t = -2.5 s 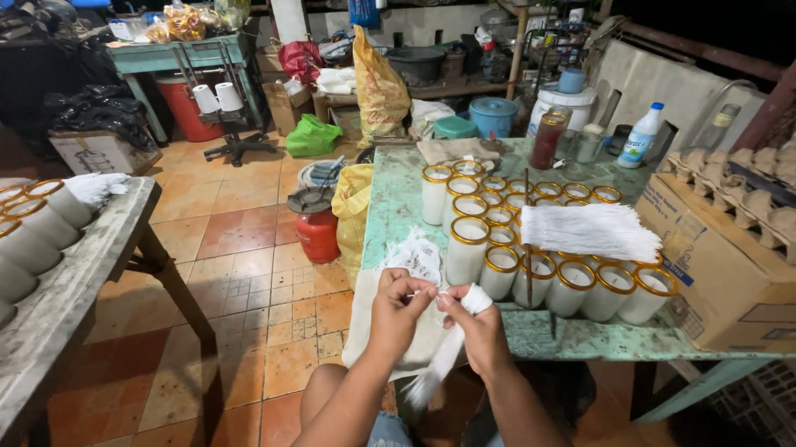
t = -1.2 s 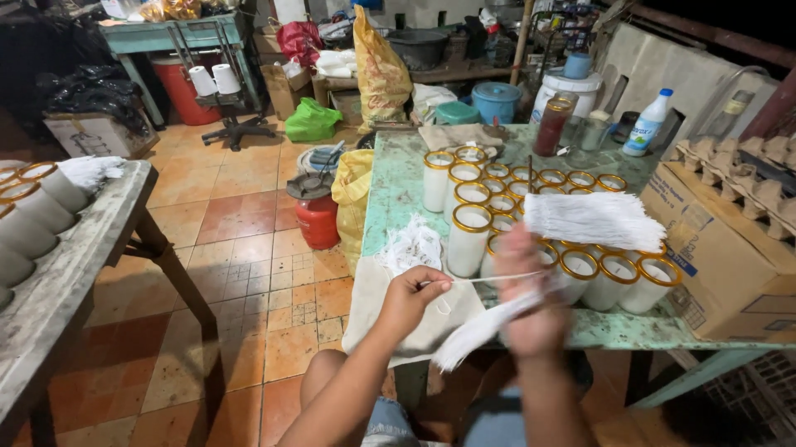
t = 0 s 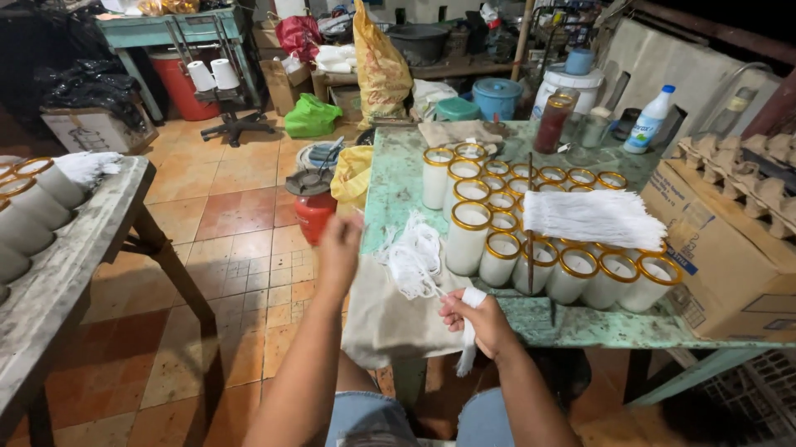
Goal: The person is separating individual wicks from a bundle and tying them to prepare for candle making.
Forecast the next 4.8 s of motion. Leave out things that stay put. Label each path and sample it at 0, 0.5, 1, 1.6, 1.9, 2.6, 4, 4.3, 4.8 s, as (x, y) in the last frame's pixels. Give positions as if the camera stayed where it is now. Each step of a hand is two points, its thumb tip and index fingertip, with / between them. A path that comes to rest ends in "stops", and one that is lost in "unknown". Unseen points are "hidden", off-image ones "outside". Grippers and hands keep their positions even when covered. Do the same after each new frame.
bundle of white wicks: (470, 329) (465, 331) (460, 335) (480, 323) (483, 315) (479, 310) (482, 342) (481, 343) (489, 335)
single white wick: hidden (445, 291) (445, 298) (435, 269) hidden hidden (433, 318) (440, 317) (439, 286)
left hand: (361, 226)/(357, 221) (453, 284)/(452, 290) (450, 285)/(450, 285) (382, 273)/(385, 270) (466, 299)/(466, 282) (458, 283)/(471, 273) (374, 332)/(374, 329) (398, 311)/(396, 308) (353, 277)/(358, 285)
right hand: (447, 300)/(443, 300) (445, 295)/(442, 295) (446, 292)/(444, 294) (477, 275)/(475, 275) (466, 282)/(467, 281) (454, 298)/(465, 306) (511, 304)/(516, 312) (508, 305)/(512, 312) (499, 291)/(501, 292)

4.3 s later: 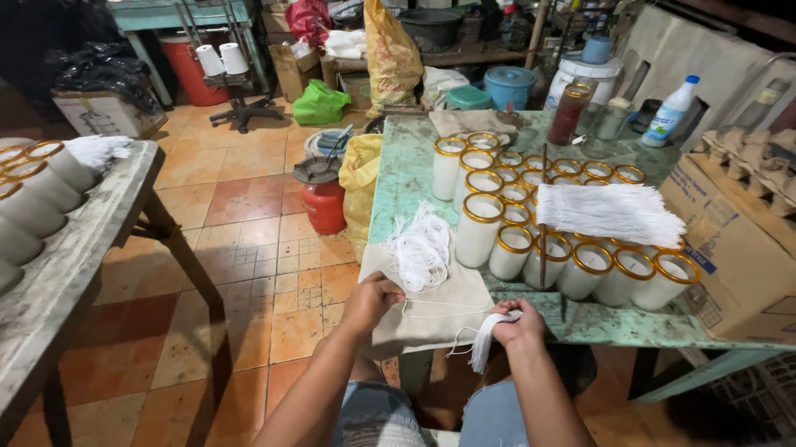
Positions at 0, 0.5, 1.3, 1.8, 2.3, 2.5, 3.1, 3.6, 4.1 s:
bundle of white wicks: (486, 334) (494, 326) (456, 331) (469, 293) (487, 290) (488, 291) (457, 326) (558, 286) (462, 311)
single white wick: (445, 307) (446, 276) (442, 273) (439, 271) (452, 271) (455, 276) hidden hidden hidden
left hand: (404, 299)/(402, 297) (360, 264)/(365, 272) (452, 287)/(452, 284) (438, 272)/(434, 268) (451, 275)/(451, 272) (456, 279)/(455, 274) (463, 275)/(465, 268) (395, 274)/(394, 270) (432, 285)/(436, 284)
right hand: (514, 297)/(518, 304) (506, 282)/(508, 283) (453, 281)/(441, 279) (449, 275)/(446, 271) (461, 275)/(459, 270) (461, 272)/(460, 272) (440, 309)/(444, 305) (563, 259)/(578, 230) (434, 296)/(436, 275)

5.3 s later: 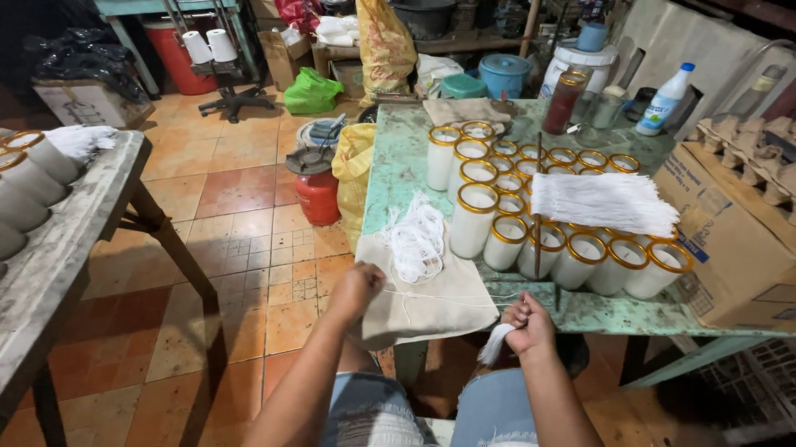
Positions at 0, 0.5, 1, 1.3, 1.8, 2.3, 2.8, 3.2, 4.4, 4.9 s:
bundle of white wicks: (496, 341) (502, 301) (548, 286) (484, 318) (485, 345) (483, 339) (479, 340) (485, 332) (451, 342) (486, 297)
single white wick: (445, 299) (461, 285) (446, 291) (438, 294) (427, 299) (443, 298) (433, 294) (433, 294) hidden (454, 289)
left hand: (383, 286)/(384, 279) (448, 286)/(453, 274) (398, 251)/(394, 239) (475, 281)/(477, 271) (365, 290)/(357, 290) (396, 315)/(394, 311) (375, 284)/(377, 281) (378, 286)/(375, 283) (458, 307)/(462, 306) (449, 290)/(449, 287)
right hand: (523, 290)/(523, 293) (479, 286)/(477, 287) (521, 281)/(518, 280) (471, 292)/(468, 292) (509, 287)/(511, 300) (516, 285)/(516, 293) (504, 285)/(501, 290) (507, 280)/(504, 286) (452, 306)/(443, 302) (462, 292)/(459, 296)

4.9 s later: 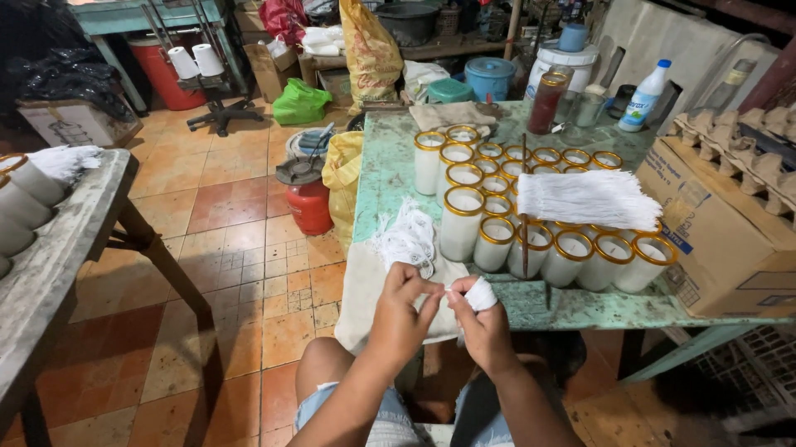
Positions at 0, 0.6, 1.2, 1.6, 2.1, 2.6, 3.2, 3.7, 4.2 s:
bundle of white wicks: (478, 298) (483, 301) (467, 325) (540, 318) (473, 309) (471, 332) (489, 339) stops
single white wick: hidden hidden hidden hidden hidden (453, 289) (461, 297) (452, 300) (442, 303)
left hand: (440, 292)/(440, 289) (444, 294)/(442, 297) (450, 307)/(453, 303) (375, 270)/(381, 273) (444, 303)/(446, 303) (432, 294)/(427, 309) (407, 308)/(409, 302) (432, 342)/(430, 337) (383, 304)/(386, 302)
right hand: (453, 294)/(451, 298) (457, 293)/(455, 295) (473, 315)/(466, 312) (585, 270)/(574, 233) (457, 308)/(453, 271) (472, 288)/(471, 287) (505, 289)/(505, 295) stops

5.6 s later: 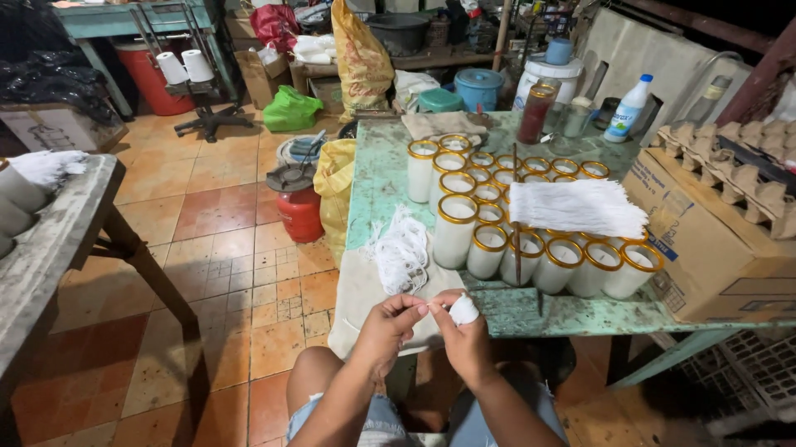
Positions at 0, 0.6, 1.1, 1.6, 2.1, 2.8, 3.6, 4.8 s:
bundle of white wicks: (463, 312) (445, 343) (458, 333) (457, 336) (498, 327) (459, 325) (428, 319) (453, 329)
single white wick: (429, 305) (428, 299) (437, 301) (439, 304) (462, 324) hidden hidden hidden
left hand: (425, 306)/(424, 307) (423, 296)/(424, 293) (431, 303)/(430, 306) (437, 305)/(437, 308) (433, 331)/(434, 330) (406, 297)/(406, 296) (408, 298)/(412, 292) (439, 317)/(440, 318)
right hand: (436, 304)/(435, 304) (434, 304)/(432, 303) (444, 303)/(447, 299) (468, 291)/(454, 293) (537, 275)/(533, 264) (428, 315)/(437, 268) (406, 310)/(407, 280) (464, 278)/(456, 278)

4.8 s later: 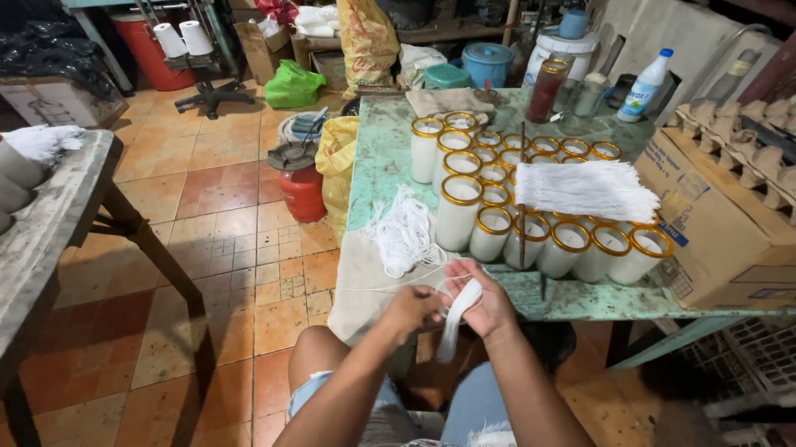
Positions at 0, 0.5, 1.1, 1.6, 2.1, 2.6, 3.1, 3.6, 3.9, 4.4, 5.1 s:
bundle of white wicks: (456, 313) (474, 318) (474, 321) (482, 321) (454, 295) (470, 292) (434, 346) (465, 293) (470, 296) (455, 310) (513, 315)
single white wick: (417, 283) (421, 290) (420, 292) (422, 284) (427, 286) (434, 289) (435, 289) (436, 289) (436, 284) (443, 283) (469, 290)
left hand: (442, 301)/(443, 302) (367, 294)/(370, 291) (364, 298)/(365, 296) (367, 284)/(362, 280) (428, 285)/(434, 281) (432, 289)/(428, 290) (430, 290)/(433, 287) (432, 292)/(430, 287) (431, 287)/(431, 288) (434, 288)/(435, 287) (418, 289)/(417, 285)
right hand: (468, 262)/(460, 262) (494, 267)/(488, 266) (498, 269)/(491, 268) (501, 273)/(498, 274) (428, 296)/(427, 288) (441, 287)/(439, 289) (435, 294)/(429, 289) (443, 287)/(441, 290) (445, 288)/(443, 284) (469, 276)/(461, 273) (576, 254)/(568, 230)

